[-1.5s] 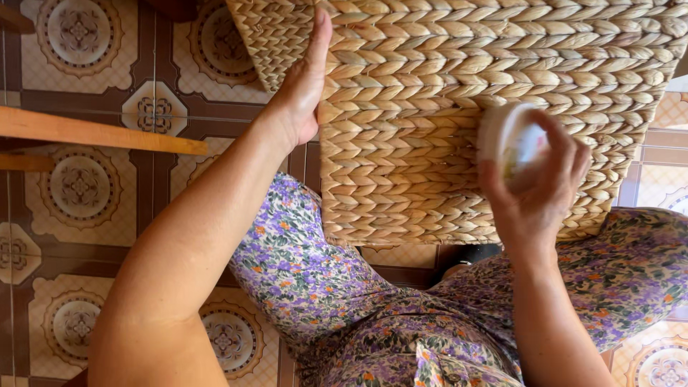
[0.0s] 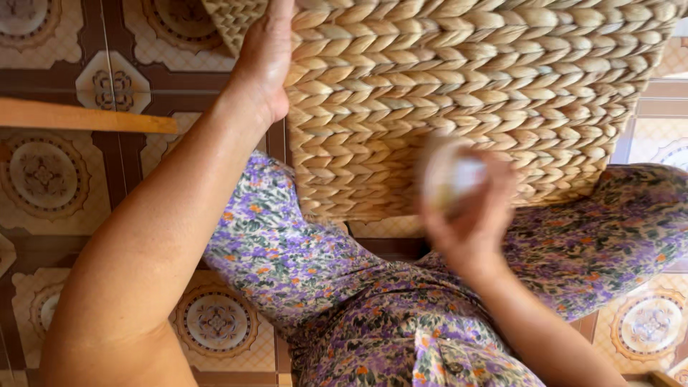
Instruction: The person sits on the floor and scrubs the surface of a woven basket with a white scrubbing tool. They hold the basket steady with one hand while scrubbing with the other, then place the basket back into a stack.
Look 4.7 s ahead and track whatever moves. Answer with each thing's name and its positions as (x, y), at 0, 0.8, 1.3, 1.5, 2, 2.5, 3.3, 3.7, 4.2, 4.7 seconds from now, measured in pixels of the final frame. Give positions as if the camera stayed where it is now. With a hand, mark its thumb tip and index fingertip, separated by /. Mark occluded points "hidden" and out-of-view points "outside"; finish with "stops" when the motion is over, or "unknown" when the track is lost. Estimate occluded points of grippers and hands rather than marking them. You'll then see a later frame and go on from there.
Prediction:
white oval scrub brush: (451, 177) (503, 138) (477, 78) (655, 36) outside (377, 10) (312, 49) (549, 22) (478, 61) (297, 159)
woven rectangular basket: (464, 97) (458, 70) (461, 46) (452, 47) (463, 42) (485, 39) (479, 39) (471, 40) (482, 46) (472, 52)
left hand: outside/(329, 4) outside outside outside outside outside outside outside outside outside
right hand: (428, 200)/(480, 163) (489, 156)/(552, 114) (467, 100)/(527, 44) (608, 33)/outside (553, 19)/outside (352, 56)/outside (317, 91)/(342, 3) (510, 27)/outside (431, 90)/(499, 18) (305, 190)/(315, 116)

